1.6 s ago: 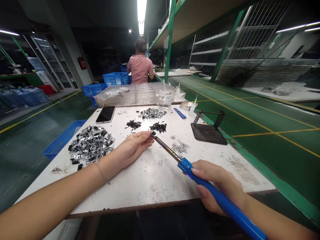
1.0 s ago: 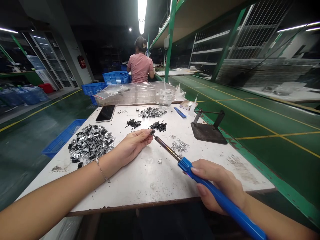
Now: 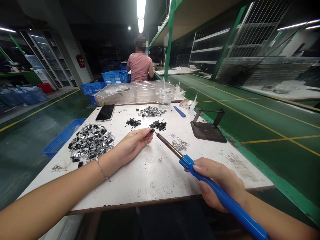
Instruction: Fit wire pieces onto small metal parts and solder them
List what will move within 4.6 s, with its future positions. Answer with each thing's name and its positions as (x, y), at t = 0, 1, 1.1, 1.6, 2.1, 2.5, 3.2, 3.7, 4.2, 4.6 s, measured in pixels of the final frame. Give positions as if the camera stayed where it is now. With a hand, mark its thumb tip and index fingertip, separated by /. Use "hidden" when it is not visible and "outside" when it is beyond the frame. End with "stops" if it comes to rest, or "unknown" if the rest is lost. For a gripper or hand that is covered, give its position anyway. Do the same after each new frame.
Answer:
blue soldering iron: (205, 179) (204, 180) (205, 180) (204, 180) (214, 150) (222, 144) (219, 151) stops
small black and silver metal part: (152, 131) (152, 132) (152, 133) (153, 133) (144, 124) (145, 125) (165, 149) (173, 162) stops
left hand: (148, 130)/(151, 130) (149, 130)/(152, 129) (149, 130)/(152, 129) (150, 131)/(153, 130) (142, 123)/(144, 122) (142, 124)/(144, 122) (163, 152)/(166, 143) (162, 156)/(168, 152) (164, 164)/(165, 163) (165, 164)/(164, 162)
right hand: (201, 180)/(196, 169) (199, 179)/(194, 169) (199, 180)/(194, 169) (198, 180)/(192, 169) (211, 153)/(214, 142) (223, 145)/(216, 143) (177, 165)/(172, 148) (177, 161)/(177, 162) (179, 158)/(180, 160) (179, 159)/(179, 160)

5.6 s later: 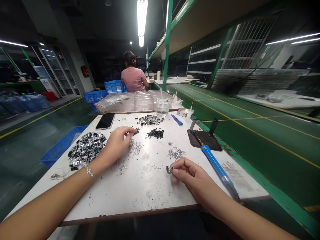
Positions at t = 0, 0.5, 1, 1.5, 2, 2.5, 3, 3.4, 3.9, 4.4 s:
small black and silver metal part: (169, 169) (169, 171) (169, 171) (169, 171) (170, 171) (168, 172) (167, 174) stops
left hand: (133, 134)/(138, 133) (127, 136)/(129, 137) (130, 137)/(130, 139) (132, 137)/(133, 138) (147, 140)/(141, 143) (166, 172)/(164, 169) (166, 172)/(164, 169) (166, 175)/(165, 171) stops
right hand: (173, 168)/(174, 170) (172, 168)/(173, 171) (173, 169)/(174, 171) (172, 168)/(173, 170) (172, 168)/(174, 170) (171, 170)/(172, 173) (170, 174)/(170, 174) (169, 175)/(169, 176) (169, 177)/(168, 177) (169, 177)/(170, 179)

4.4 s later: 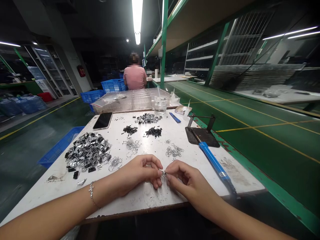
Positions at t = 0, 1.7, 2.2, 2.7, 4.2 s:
blue soldering iron: (210, 155) (210, 156) (257, 158) hidden (214, 156)
small black and silver metal part: (164, 173) (149, 143) (150, 145) (153, 151) (153, 151)
left hand: (164, 173)/(163, 169) (148, 144)/(149, 149) (148, 145)/(151, 151) (151, 151)/(151, 158) (151, 151)/(157, 154)
right hand: (167, 175)/(167, 177) (217, 155)/(204, 156) (266, 164)/(276, 160) unknown

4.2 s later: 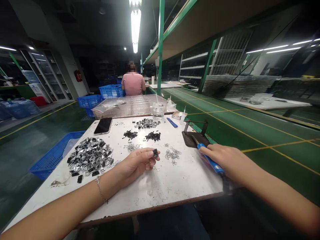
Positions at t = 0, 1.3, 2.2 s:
small black and silver metal part: (155, 153) (165, 170) (168, 169)
left hand: (154, 153)/(159, 156) (166, 175)/(168, 169) (165, 171)/(165, 167)
right hand: (214, 155)/(203, 155) (168, 170)/(167, 175) (170, 168)/(170, 174)

